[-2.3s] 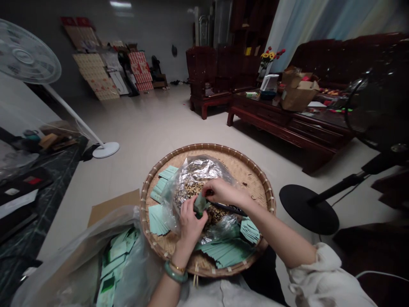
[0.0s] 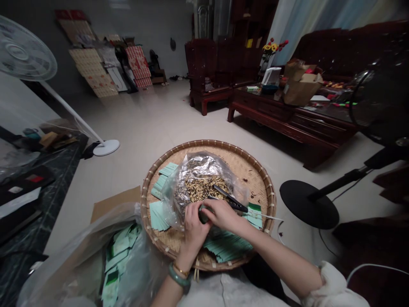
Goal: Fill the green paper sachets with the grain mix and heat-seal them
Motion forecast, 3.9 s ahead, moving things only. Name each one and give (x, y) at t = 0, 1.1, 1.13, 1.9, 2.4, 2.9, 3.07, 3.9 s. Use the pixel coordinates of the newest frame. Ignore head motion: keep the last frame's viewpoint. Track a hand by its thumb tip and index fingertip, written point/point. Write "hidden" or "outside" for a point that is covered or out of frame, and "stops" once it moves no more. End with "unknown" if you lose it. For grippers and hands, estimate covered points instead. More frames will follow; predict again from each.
green paper sachet: (203, 214) (199, 211) (199, 211) (201, 201) (201, 204) (202, 206) (202, 208) (199, 211)
left hand: (205, 214)/(204, 204) (200, 215)/(196, 204) (200, 215)/(196, 203) (202, 204)/(197, 193) (203, 205)/(198, 192) (204, 208)/(199, 195) (204, 210)/(200, 197) (201, 214)/(196, 200)
right hand: (204, 211)/(200, 210) (203, 197)/(197, 191) (203, 196)/(198, 192) (209, 183)/(206, 179) (208, 194)/(199, 189) (207, 196)/(200, 191) (206, 195)/(202, 196) (201, 188)/(198, 190)

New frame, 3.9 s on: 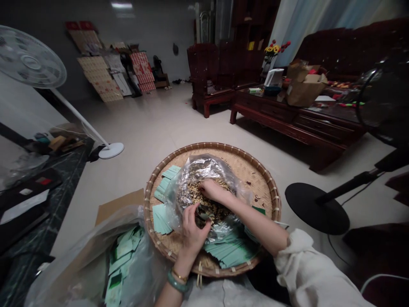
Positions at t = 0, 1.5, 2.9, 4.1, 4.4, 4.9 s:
green paper sachet: (202, 215) (205, 209) (214, 215) (208, 212) stops
left hand: (204, 218)/(199, 204) (206, 213)/(200, 197) (210, 226)/(212, 219) (212, 221)/(210, 213) stops
right hand: (204, 191)/(201, 193) (213, 192)/(207, 188) (222, 216)/(220, 216) (217, 197)/(215, 196) (219, 196)/(214, 195) (218, 188)/(215, 188)

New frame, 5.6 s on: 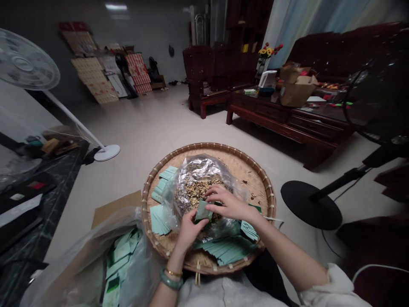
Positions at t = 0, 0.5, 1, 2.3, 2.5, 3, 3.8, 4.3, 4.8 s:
left hand: (208, 220)/(207, 211) (209, 221)/(208, 213) (210, 222)/(209, 214) (209, 213)/(211, 212) (205, 211)/(210, 214) (213, 215)/(212, 214) (214, 214)/(212, 213) (216, 215)/(214, 213) (215, 217)/(213, 217)
right hand: (207, 209)/(205, 207) (206, 212)/(209, 214) (206, 210)/(214, 216) (208, 196)/(211, 200) (207, 200)/(211, 203) (216, 191)/(215, 196) (222, 206)/(217, 193) (216, 204)/(211, 197) (219, 201)/(214, 192)

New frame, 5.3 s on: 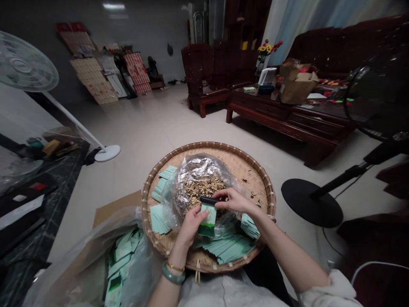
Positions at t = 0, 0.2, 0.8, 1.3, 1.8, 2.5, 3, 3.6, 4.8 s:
left hand: (211, 210)/(211, 207) (206, 199)/(207, 197) (204, 200)/(206, 199) (205, 200)/(205, 198) (211, 210)/(207, 208) (208, 208)/(206, 205) (205, 204)/(207, 208) (176, 200)/(181, 206) (192, 206)/(193, 198)
right hand: (215, 206)/(211, 200) (215, 207)/(210, 201) (213, 208)/(209, 202) (212, 207)/(213, 211) (215, 213)/(213, 208) (210, 201)/(212, 205) (209, 206)/(210, 211) (219, 230)/(222, 230) (204, 207)/(206, 210)

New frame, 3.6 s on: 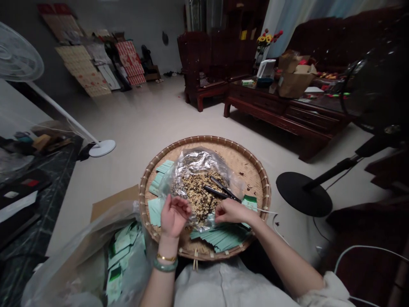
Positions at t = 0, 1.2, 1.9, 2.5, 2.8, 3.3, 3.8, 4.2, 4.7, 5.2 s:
green paper sachet: hidden (199, 209) (202, 209) (203, 200) (203, 201) (201, 209) (201, 212) (202, 208) (191, 205) (187, 207)
left hand: (173, 193)/(178, 199) (189, 199)/(190, 191) (206, 208)/(203, 200) (193, 201)/(193, 197) (195, 202)/(196, 196) (192, 206)/(195, 200) (189, 207)/(194, 206) (200, 216)/(199, 199) (191, 212)/(187, 199) (188, 212)/(184, 201)
right hand: (216, 221)/(219, 221) (202, 199)/(204, 203) (206, 200)/(198, 192) (214, 196)/(210, 199) (204, 205)/(202, 200) (205, 212)/(201, 212) (208, 210)/(202, 212) (205, 198)/(197, 209) (210, 196)/(207, 195) (202, 203)/(193, 188)

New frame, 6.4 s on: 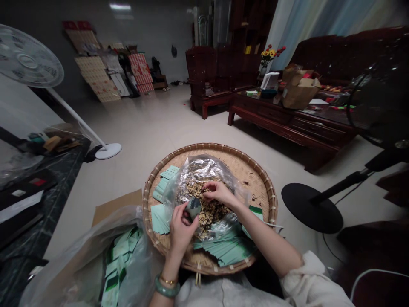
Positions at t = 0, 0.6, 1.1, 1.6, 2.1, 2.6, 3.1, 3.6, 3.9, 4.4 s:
green paper sachet: (192, 210) (199, 204) (198, 203) (194, 205) (195, 205) (197, 202) (196, 204) (193, 207) (195, 206) (200, 204)
left hand: (196, 215)/(190, 203) (201, 208)/(196, 196) (200, 208)/(194, 197) (197, 210)/(190, 199) (198, 209)/(191, 198) (200, 207)/(193, 196) (201, 208)/(193, 196) stops
right hand: (203, 194)/(203, 191) (211, 195)/(201, 194) (211, 184)/(201, 184) (208, 184)/(201, 181) (205, 186)/(200, 184) (206, 191)/(199, 186) (207, 183)/(201, 179) (200, 219)/(198, 207) (200, 204)/(201, 206) (200, 199)/(203, 197)

